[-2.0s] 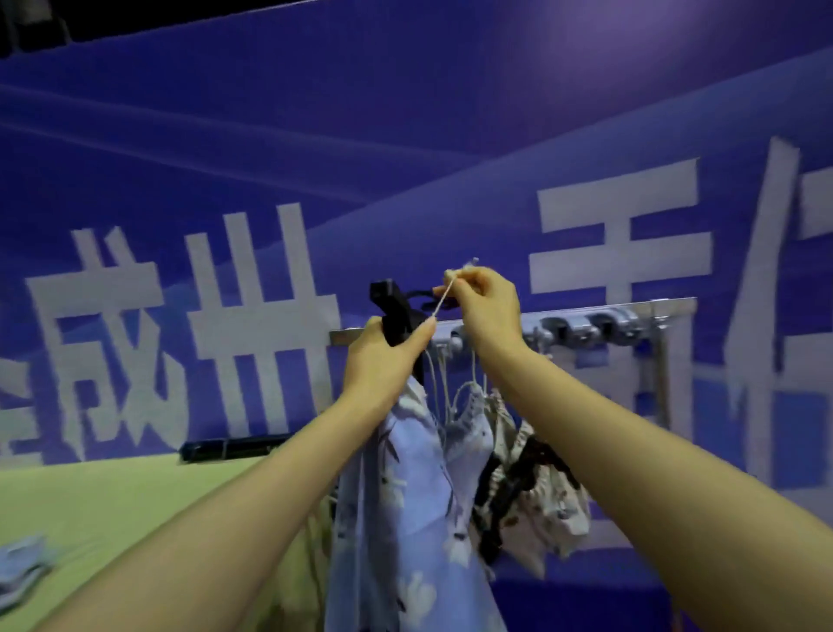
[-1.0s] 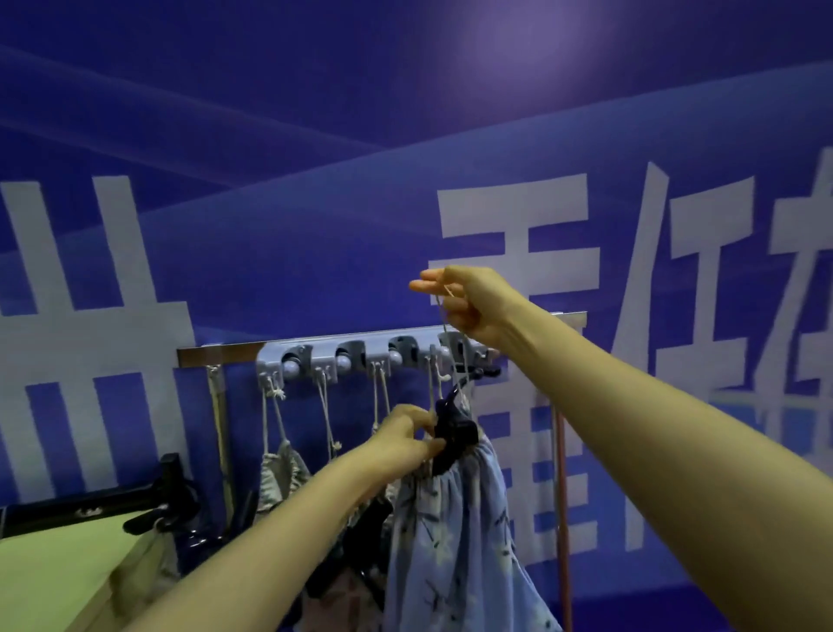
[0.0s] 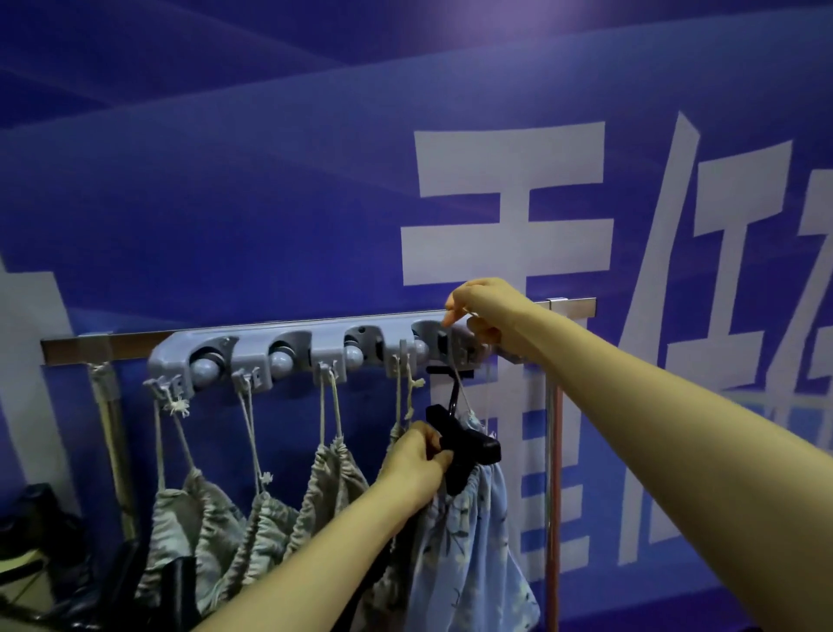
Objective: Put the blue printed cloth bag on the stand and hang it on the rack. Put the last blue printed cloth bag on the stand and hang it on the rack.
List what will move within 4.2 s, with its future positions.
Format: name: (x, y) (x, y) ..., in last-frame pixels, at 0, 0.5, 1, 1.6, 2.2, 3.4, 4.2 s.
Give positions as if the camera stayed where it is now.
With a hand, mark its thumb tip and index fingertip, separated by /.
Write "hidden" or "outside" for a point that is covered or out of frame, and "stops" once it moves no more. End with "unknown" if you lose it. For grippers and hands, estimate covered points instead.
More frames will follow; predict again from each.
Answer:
blue floral drawstring bag: (469, 554) (493, 592) outside hidden hidden hidden hidden
black folding stand: (462, 446) (479, 485) (457, 549) hidden hidden hidden hidden
left hand: (447, 445)/(442, 445) (460, 494)/(455, 482) (396, 479)/(403, 484) unknown
right hand: (458, 308)/(448, 312) (484, 333)/(472, 343) (439, 331)/(436, 312) outside outside unknown

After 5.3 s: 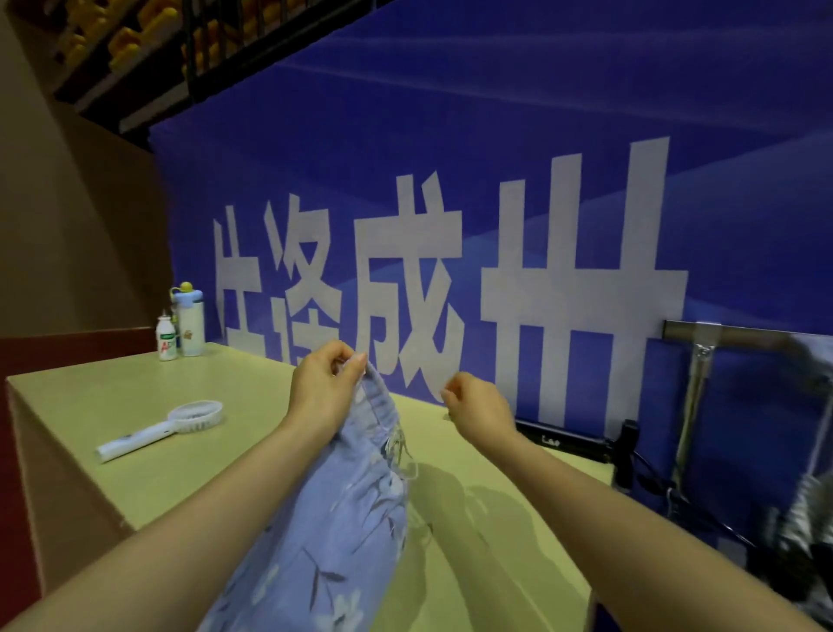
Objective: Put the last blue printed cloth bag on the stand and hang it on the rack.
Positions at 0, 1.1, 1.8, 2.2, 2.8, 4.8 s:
blue floral drawstring bag: (332, 521) (375, 484) (301, 522) (123, 593) outside outside
black folding stand: (560, 440) (536, 436) (485, 373) (370, 341) (259, 315) (508, 410)
left hand: (360, 352)/(364, 372) (389, 373)/(389, 389) (274, 362)/(273, 383) (117, 327)/(103, 357) (157, 340)/(157, 373) unknown
right hand: (445, 387)/(450, 398) (497, 433)/(507, 424) (439, 382)/(446, 355) (330, 380)/(317, 336) (191, 383)/(189, 380) (578, 275)/(594, 309)

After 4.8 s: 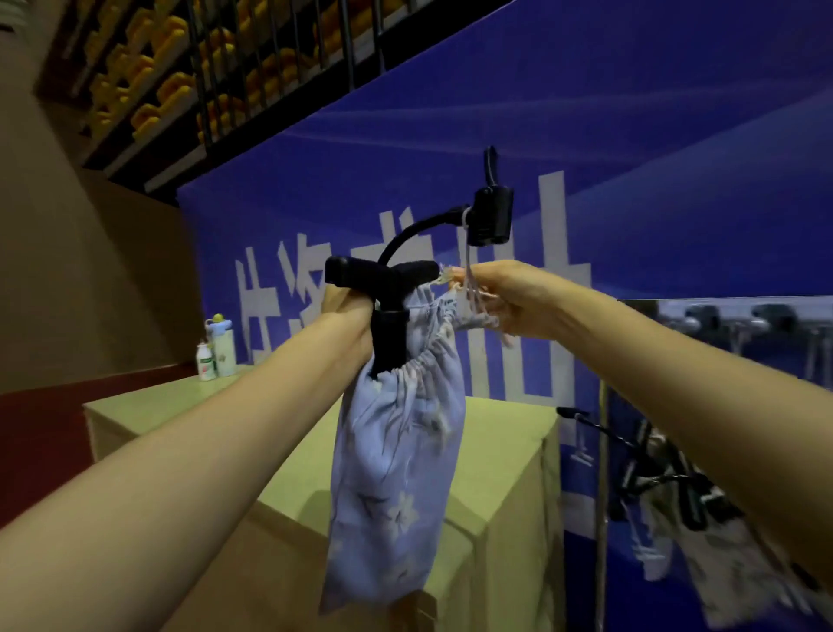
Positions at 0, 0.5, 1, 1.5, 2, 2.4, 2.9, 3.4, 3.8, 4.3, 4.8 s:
blue floral drawstring bag: (397, 456) (698, 490) outside outside outside outside outside outside outside outside hidden
black folding stand: (389, 326) (777, 383) outside outside outside outside outside outside outside hidden hidden
right hand: (441, 275)/(447, 290) (769, 217)/(782, 232) outside outside outside outside outside outside outside (816, 338)/(803, 351) (733, 293)/(731, 300)

